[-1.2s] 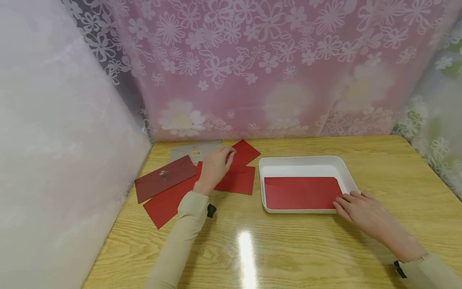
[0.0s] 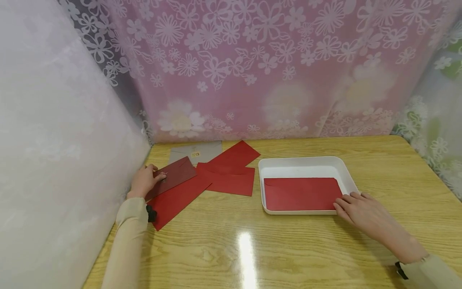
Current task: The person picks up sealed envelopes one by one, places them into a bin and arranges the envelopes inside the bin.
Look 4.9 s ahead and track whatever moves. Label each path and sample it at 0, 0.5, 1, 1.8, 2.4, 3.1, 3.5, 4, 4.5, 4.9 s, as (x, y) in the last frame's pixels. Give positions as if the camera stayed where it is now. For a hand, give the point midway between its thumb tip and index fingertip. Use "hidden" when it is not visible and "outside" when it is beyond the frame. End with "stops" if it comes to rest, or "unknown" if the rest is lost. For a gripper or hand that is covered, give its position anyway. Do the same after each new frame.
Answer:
maroon envelope with flower decoration: (167, 178) (172, 183) (175, 186) (187, 168) (224, 166) (272, 161) (297, 160) (302, 187) (303, 194) (303, 194)
red envelope: (178, 199) (181, 201) (190, 200) stops
left hand: (167, 173) (170, 179) (172, 180) (182, 156) (223, 152) (269, 147) (291, 148) (300, 171) (297, 176) (268, 158)

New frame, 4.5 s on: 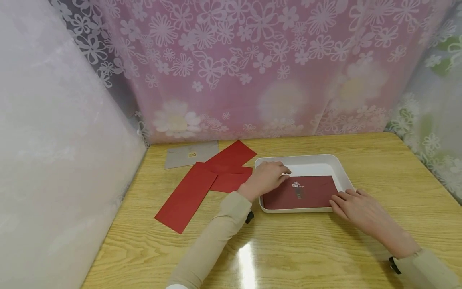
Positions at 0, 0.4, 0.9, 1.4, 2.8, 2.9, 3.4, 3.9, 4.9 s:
red envelope: (187, 196) (187, 196) (187, 196) (187, 196) (191, 197) (190, 196) (186, 193) (192, 188) (245, 173)
left hand: (293, 175) (264, 157) (215, 159) (186, 176) (190, 200) (190, 196) (186, 179) (192, 173) (245, 157)

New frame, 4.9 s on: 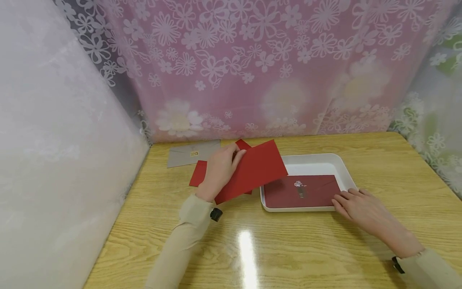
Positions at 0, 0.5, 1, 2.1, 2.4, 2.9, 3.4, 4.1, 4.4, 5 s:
red envelope: (247, 172) (277, 165) (299, 176) (300, 189) stops
red envelope: (201, 174) (201, 174) (201, 174) (201, 174) (201, 174) (201, 174) (224, 177) (225, 185) (225, 185) (225, 174)
left hand: (247, 156) (274, 148) (300, 160) (288, 164) (265, 157) (235, 160) (229, 168) (228, 178) (228, 174) (226, 159)

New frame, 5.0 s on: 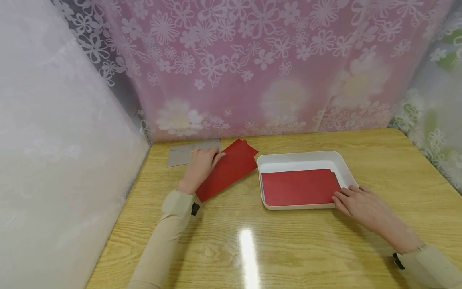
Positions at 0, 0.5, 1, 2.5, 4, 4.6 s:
red envelope: (222, 171) (234, 161) (271, 155) (299, 185) stops
red envelope: (250, 149) (250, 149) (250, 149) (250, 149) (250, 149) (229, 164)
left hand: (225, 158) (236, 145) (275, 140) (297, 168) (225, 158) (223, 166)

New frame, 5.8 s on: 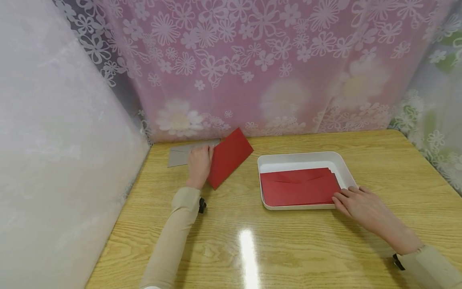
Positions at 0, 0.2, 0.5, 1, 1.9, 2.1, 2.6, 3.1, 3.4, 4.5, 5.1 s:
red envelope: (227, 158) (228, 153) (236, 145) (262, 145) (297, 179) (299, 183) stops
gray envelope with gold seal: (187, 153) (187, 153) (187, 153) (187, 153) (187, 153) (187, 153) (187, 153) (187, 153) (187, 153) (197, 156) (203, 161)
left hand: (216, 150) (216, 146) (222, 140) (247, 138) (288, 166) (289, 169) (281, 162) (249, 152) (229, 153) (224, 164) (232, 170)

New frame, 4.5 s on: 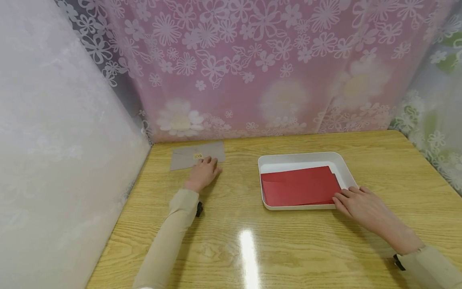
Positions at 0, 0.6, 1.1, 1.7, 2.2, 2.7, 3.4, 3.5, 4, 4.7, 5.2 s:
gray envelope with gold seal: (198, 156) (204, 161) (209, 164) (214, 170) (218, 176) (221, 181) (223, 186) (223, 186) (223, 186) (224, 188) (224, 183)
left hand: (224, 164) (232, 170) (238, 176) (243, 181) (248, 188) (252, 194) (248, 192) (243, 187) (216, 181) (214, 186) (214, 178)

